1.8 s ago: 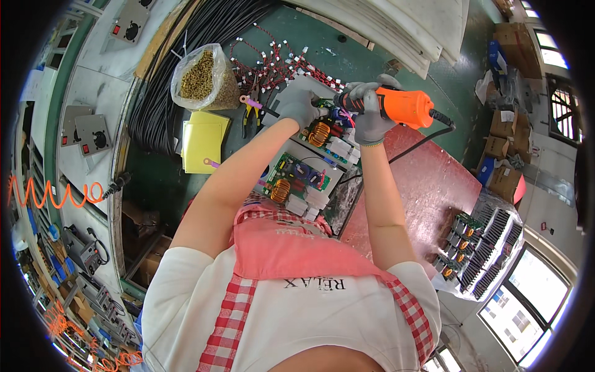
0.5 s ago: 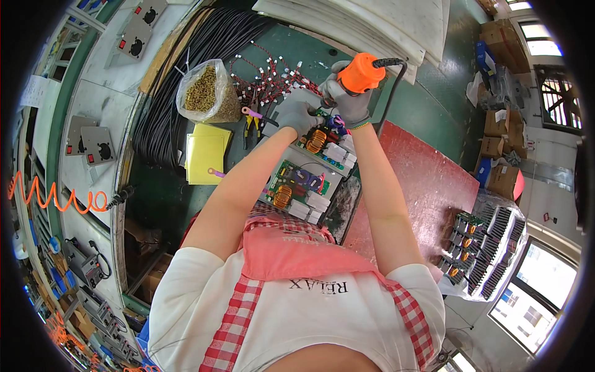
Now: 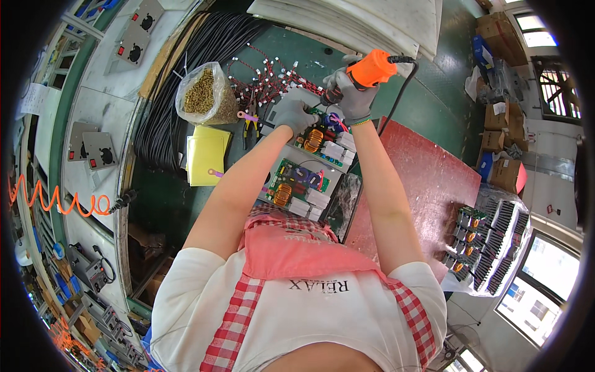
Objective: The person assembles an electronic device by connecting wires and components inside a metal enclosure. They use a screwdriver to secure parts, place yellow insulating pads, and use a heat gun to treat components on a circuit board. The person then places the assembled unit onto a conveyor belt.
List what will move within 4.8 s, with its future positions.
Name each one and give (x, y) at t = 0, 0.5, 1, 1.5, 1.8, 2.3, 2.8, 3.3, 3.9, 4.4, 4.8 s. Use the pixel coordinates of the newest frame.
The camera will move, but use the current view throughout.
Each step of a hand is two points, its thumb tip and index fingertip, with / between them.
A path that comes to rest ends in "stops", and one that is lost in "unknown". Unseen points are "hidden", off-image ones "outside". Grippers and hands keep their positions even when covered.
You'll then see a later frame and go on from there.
orange electric screwdriver: (361, 75) (349, 79) (359, 76) (430, 216) (415, 266) (402, 272) (404, 213) (399, 194) (394, 179) (396, 164) (392, 132)
left hand: (317, 120)/(308, 114) (318, 119)/(310, 113) (320, 120)/(310, 112) (304, 115)/(311, 112) (313, 143)/(321, 154) (313, 153)/(315, 172) (302, 163)/(297, 164) (300, 147)/(289, 137) (299, 143)/(291, 140) (303, 145)/(295, 142) (303, 146)/(297, 142)
right hand: (338, 74)/(345, 61) (323, 79)/(330, 66) (338, 75)/(344, 63) (434, 215)/(461, 187) (419, 274)/(457, 250) (403, 281)/(439, 256) (395, 196)/(417, 190) (390, 180)/(406, 172) (368, 169)/(380, 157) (377, 158)/(387, 145) (381, 120)/(397, 98)

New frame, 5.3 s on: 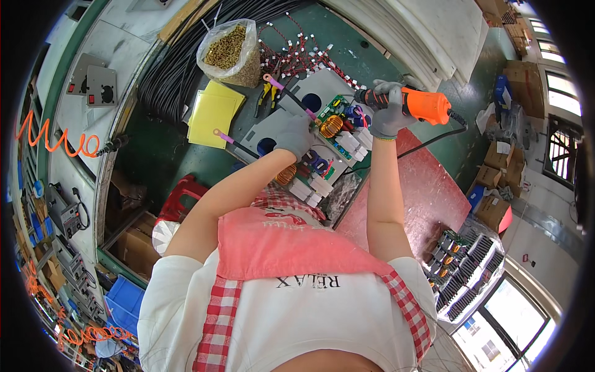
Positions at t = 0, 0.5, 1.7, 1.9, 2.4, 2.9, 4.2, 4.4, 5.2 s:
orange electric screwdriver: (403, 102) (393, 97) (397, 249) (391, 257) (381, 232) (372, 160) (371, 172) (373, 223) (419, 240)
left hand: (315, 130)/(309, 124) (315, 129)/(309, 125) (301, 123)/(314, 128) (299, 126)/(309, 131) (295, 128)/(305, 134) (294, 136)/(299, 140) (284, 124)/(289, 133) (292, 125)/(297, 135) (315, 137)/(318, 146)
right hand: (395, 87)/(409, 78) (371, 86)/(382, 71) (397, 225)/(433, 197) (393, 231)/(428, 204) (392, 202)/(420, 174) (363, 132)/(381, 119) (368, 140)/(381, 120) (377, 187)/(400, 163) (407, 227)/(434, 198)

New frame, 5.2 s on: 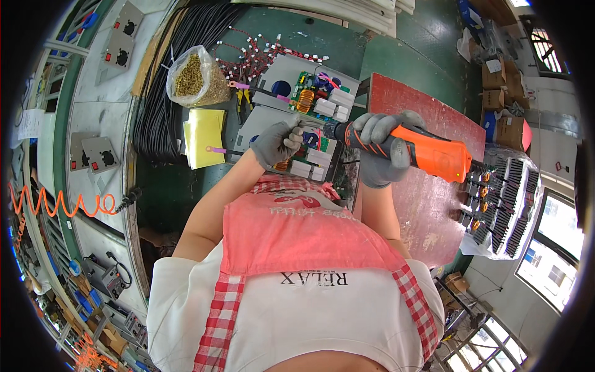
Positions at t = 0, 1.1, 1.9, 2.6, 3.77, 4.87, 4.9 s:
orange electric screwdriver: (402, 146) (407, 87) (405, 72) (419, 203) (400, 204) stops
black cable with pink ring lug: (233, 152) (233, 152) (233, 152) (233, 152) (238, 158) (248, 148) (248, 148)
left hand: (294, 116)/(301, 123) (260, 104)/(255, 113) (262, 103)/(254, 109) (187, 100)/(194, 92) (220, 145)/(222, 145) (249, 152)/(249, 151) (248, 151)/(248, 151)
right hand: (396, 148)/(409, 108) (389, 78)/(399, 65) (392, 64)/(401, 56) (434, 218)/(426, 211) (229, 155)/(247, 154) (254, 84)/(271, 87) (256, 82)/(270, 86)

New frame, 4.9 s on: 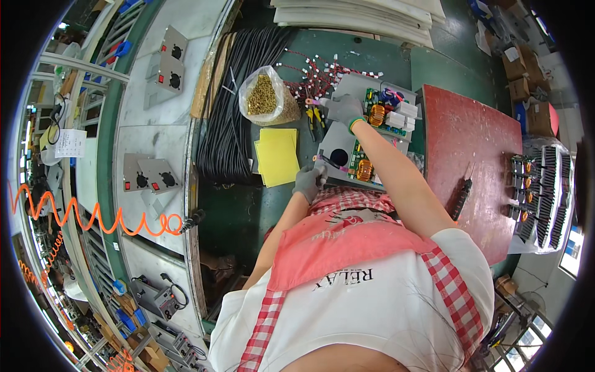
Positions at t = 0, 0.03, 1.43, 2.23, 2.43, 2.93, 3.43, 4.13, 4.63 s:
thin red wire with white plugs: hidden hidden hidden (302, 69) (334, 78) (360, 86) (357, 98) (350, 98) (343, 97)
thin red wire with white plugs: hidden hidden hidden (299, 71) (318, 81) (290, 124) (305, 154) (311, 158) (330, 153)
left hand: (322, 167)/(321, 167) (320, 167)/(320, 167) (300, 86)/(299, 84) (304, 69)/(300, 66) (324, 83)/(317, 79) (299, 136)/(304, 136) (310, 164)/(315, 165) (314, 170)/(322, 172) (335, 172)/(340, 171)
right hand: (323, 102)/(336, 104) (324, 100)/(335, 104) (364, 129)/(366, 126) (362, 119)/(360, 117) (348, 95)/(346, 87) (362, 93)/(358, 92) (368, 114)/(371, 110) (362, 109)/(363, 107) (329, 147)/(331, 137)

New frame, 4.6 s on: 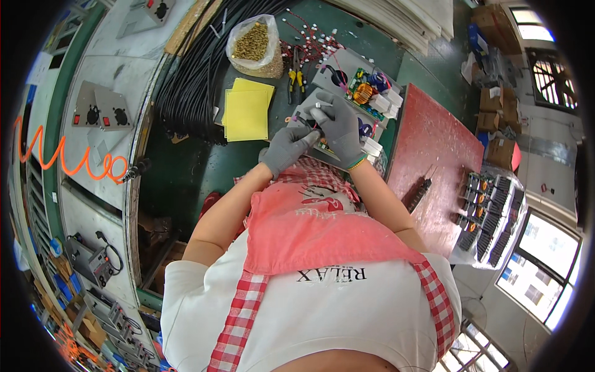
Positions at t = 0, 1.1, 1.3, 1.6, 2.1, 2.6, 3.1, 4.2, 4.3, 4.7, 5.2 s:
thin red wire with white plugs: (313, 116) (322, 136) (322, 137) (320, 137) (320, 138) (322, 142) (324, 143) (326, 143) (325, 142) hidden hidden
left hand: (314, 137)/(316, 138) (290, 139)/(289, 137) (291, 137)/(290, 136) (291, 134)/(291, 133) (289, 132)/(288, 131) (290, 129)/(289, 128) (291, 129)/(290, 128) (297, 135)/(288, 129) (296, 134)/(288, 128) (296, 133)/(290, 131) (293, 136)/(283, 135)
right hand: (316, 109)/(319, 100) (333, 144)/(333, 141) (334, 144)/(332, 140) (331, 142)/(331, 139) (331, 142)/(331, 141) (328, 149)/(326, 147) (329, 149)/(329, 145) (330, 144)/(330, 142) (329, 145)/(329, 143) (350, 78)/(353, 75) (351, 61)/(348, 55)

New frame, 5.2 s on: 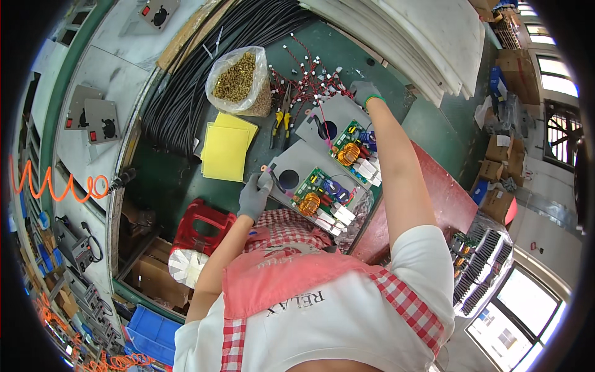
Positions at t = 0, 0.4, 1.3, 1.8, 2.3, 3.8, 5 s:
red-black twisted wire with white plugs: hidden hidden (335, 85) (341, 95) (297, 156) (346, 136) hidden
red-black twisted wire with white plugs: hidden hidden (333, 85) (337, 97) (277, 158) (273, 175) (282, 182)
left hand: (269, 181)/(261, 175) (269, 180)/(259, 174) (268, 178)/(255, 171) (285, 172)/(269, 150) (295, 156)/(305, 150) (293, 187)/(295, 187) (276, 170)/(288, 171)
right hand: (354, 100)/(352, 92) (356, 93)/(357, 89) (338, 94)/(337, 88) (348, 108)/(346, 105) (331, 172)/(324, 151) (354, 132)/(353, 128) (309, 197)/(303, 175)

